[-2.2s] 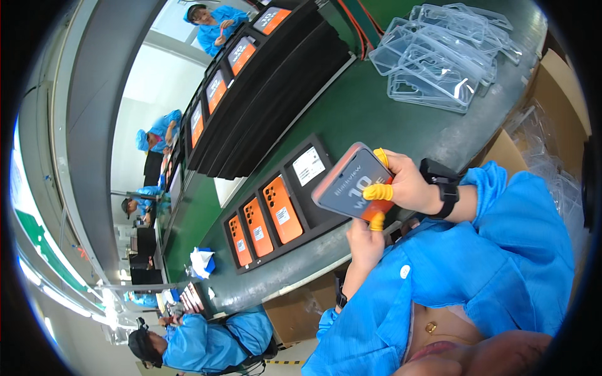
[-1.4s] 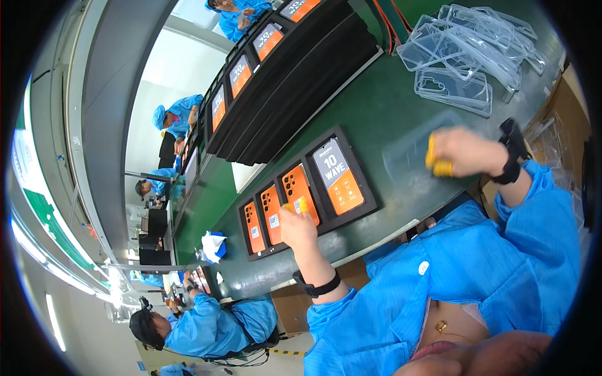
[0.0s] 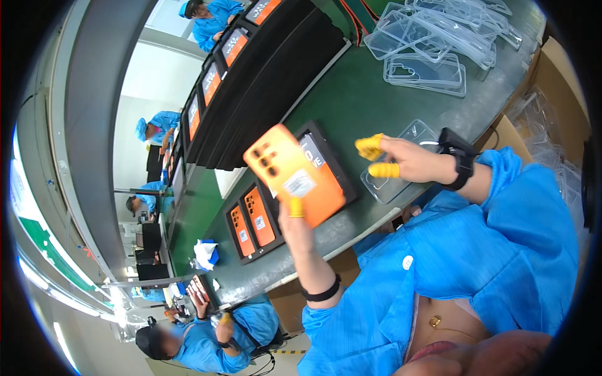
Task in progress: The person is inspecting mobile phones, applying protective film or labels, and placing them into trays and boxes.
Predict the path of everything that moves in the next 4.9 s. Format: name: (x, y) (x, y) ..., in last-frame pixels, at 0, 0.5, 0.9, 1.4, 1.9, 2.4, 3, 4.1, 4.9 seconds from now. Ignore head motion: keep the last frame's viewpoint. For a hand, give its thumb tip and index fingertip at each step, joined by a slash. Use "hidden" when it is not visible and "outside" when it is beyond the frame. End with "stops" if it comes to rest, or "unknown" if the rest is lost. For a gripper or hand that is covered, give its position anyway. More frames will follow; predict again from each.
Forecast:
orange smartphone: (294, 176) (406, 165) (389, 174) (389, 177) (375, 187) (360, 189) (277, 193) (278, 199) (284, 196)
clear phone case: (400, 162) (400, 162) (387, 177) (388, 179) (376, 187) (361, 189) (277, 194) (278, 199) (284, 196)
clear phone case: hidden hidden hidden hidden hidden hidden hidden (421, 67) (431, 87)
left hand: (295, 196)/(297, 183) (388, 199)/(354, 171) (395, 209)/(348, 177) (364, 201)/(329, 183) (355, 200)/(327, 181) (386, 203)/(384, 195) (277, 212)/(292, 210) (278, 213)/(287, 224) (253, 232)/(245, 238)
right hand: (370, 175)/(362, 157) (418, 181)/(409, 174) (409, 193)/(378, 147) (381, 211)/(364, 147) (377, 174)/(378, 155) (364, 186)/(365, 176) (394, 158)/(391, 132) (416, 97)/(412, 75) (411, 119)/(408, 111)

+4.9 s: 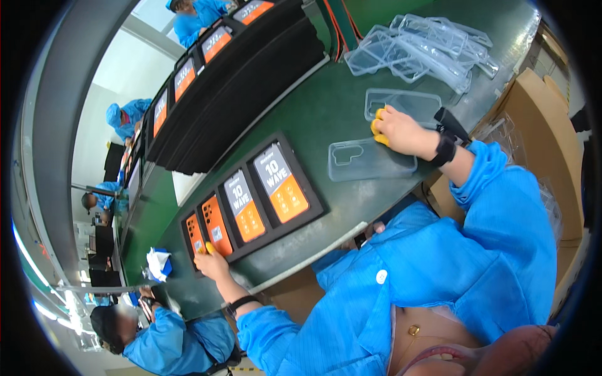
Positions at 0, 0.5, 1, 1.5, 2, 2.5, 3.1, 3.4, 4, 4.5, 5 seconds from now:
orange smartphone: (216, 227) (214, 229) (213, 224) (210, 231) (339, 135) (371, 166) (333, 186) (328, 191) (329, 196) (323, 192) (210, 235)
clear phone case: (372, 160) (372, 160) (372, 160) (372, 160) (372, 160) (370, 169) (333, 187) (328, 191) (329, 196) (323, 193) (210, 234)
clear phone case: (403, 107) (399, 88) stops
left hand: (207, 245)/(199, 251) (212, 243)/(202, 248) (222, 243)/(214, 247) (208, 235)/(204, 231) (327, 174)/(317, 164) (365, 197)/(337, 156) (342, 218)/(311, 193) (325, 209)/(306, 199) (328, 219)/(307, 199) (322, 222)/(313, 211) (210, 248)/(215, 249)
right hand: (379, 137)/(377, 129) (393, 148)/(389, 135) (376, 185)/(371, 174) (364, 191)/(361, 185) (349, 130)/(348, 125) (393, 175)/(378, 147) (349, 203)/(345, 152) (342, 202)/(340, 147) (349, 201)/(355, 176) (319, 219)/(311, 182) (395, 102)/(394, 92)

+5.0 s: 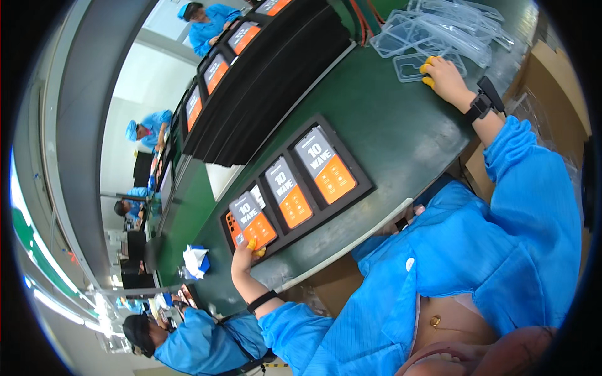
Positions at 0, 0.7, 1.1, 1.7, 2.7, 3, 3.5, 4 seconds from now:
orange smartphone: (252, 220) (256, 215) (257, 211) stops
orange smartphone: (233, 228) (233, 228) (233, 228) (233, 231) (384, 113) (421, 129) (410, 106) (429, 138)
clear phone case: (428, 67) (410, 142) (412, 152) stops
left hand: (250, 236)/(255, 237) (245, 237)/(242, 233) (243, 232)/(239, 227) (226, 238)/(231, 239) (340, 162)/(334, 152) (380, 161)/(357, 134) (407, 167)/(373, 130) (403, 157)/(387, 111)
right hand: (426, 79)/(424, 69) (403, 118)/(395, 107) (412, 120)/(403, 110) (402, 138)/(391, 130) (393, 136)/(385, 125) (425, 144)/(415, 130) (427, 109)/(428, 100) (441, 144)/(440, 131)

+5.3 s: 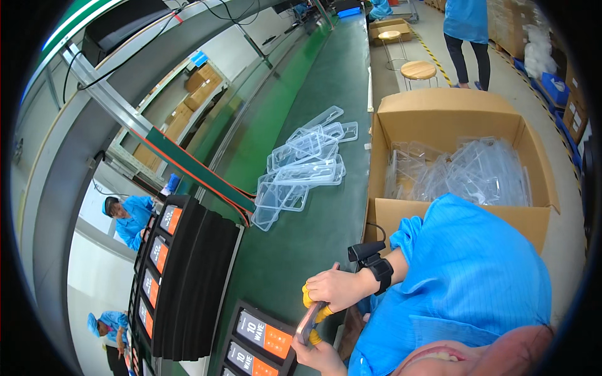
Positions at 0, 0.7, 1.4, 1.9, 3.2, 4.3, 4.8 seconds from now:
orange smartphone in clear case: (264, 335) (264, 335) (264, 335) (259, 315) (168, 213) (162, 217) (162, 217)
orange smartphone: (251, 363) (251, 363) (251, 363) (259, 355) (158, 250) (151, 255) (151, 255)
orange smartphone: (230, 373) (230, 373) (230, 373) outside (150, 288) (143, 291) (143, 291)
orange smartphone: (311, 320) (312, 362) outside outside (145, 322) (140, 323) (140, 323)
clear phone case: (251, 363) (251, 363) (251, 363) (259, 355) (158, 250) (151, 255) (151, 255)
clear phone case: outside outside outside outside (149, 288) (143, 291) (143, 291)
clear phone case: (311, 320) (306, 368) outside outside (145, 322) (140, 323) (140, 323)
black four-slot foam tray: (250, 367) (250, 367) (250, 367) (255, 373) (154, 270) (147, 273) (147, 273)
left hand: (313, 327)/(289, 330) (312, 364)/(296, 363) outside outside (156, 354)/(153, 348) (169, 362)/(166, 359) (165, 364)/(165, 360)
right hand: (319, 318)/(309, 302) outside/(265, 368) (300, 304)/(286, 287) (281, 303)/(267, 288) (211, 192)/(210, 182) (342, 204)/(344, 200) (455, 291)/(454, 296)

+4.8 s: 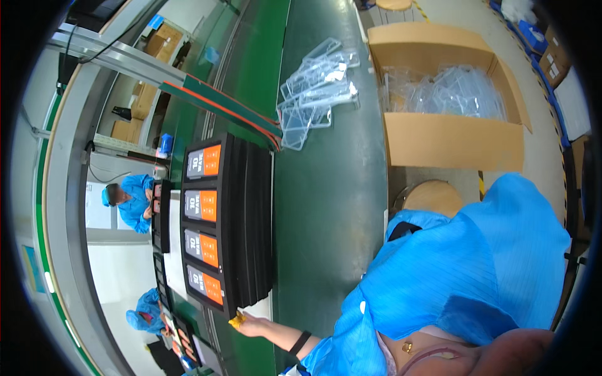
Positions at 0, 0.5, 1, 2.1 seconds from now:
orange smartphone in clear case: (204, 162) (204, 162) (196, 168) (257, 161)
orange smartphone: (200, 206) (200, 206) (197, 207) (250, 211)
orange smartphone: (201, 247) (201, 247) (202, 247) (243, 260)
orange smartphone: (205, 285) (205, 285) (206, 284) (235, 300)
clear phone case: (200, 206) (200, 206) (197, 207) (250, 211)
clear phone case: (201, 247) (201, 247) (202, 247) (243, 260)
clear phone case: (205, 285) (205, 285) (206, 284) (235, 300)
black four-slot foam tray: (201, 227) (201, 227) (199, 227) (248, 237)
stack of black foam trays: (248, 226) (248, 226) (260, 230) hidden
left hand: (232, 321)/(228, 317) (237, 309)/(233, 305) (244, 321)/(239, 318) (276, 313)/(275, 307)
right hand: (456, 188)/(456, 193) (271, 123)/(262, 112) (233, 130)/(237, 125) (312, 148)/(309, 155)

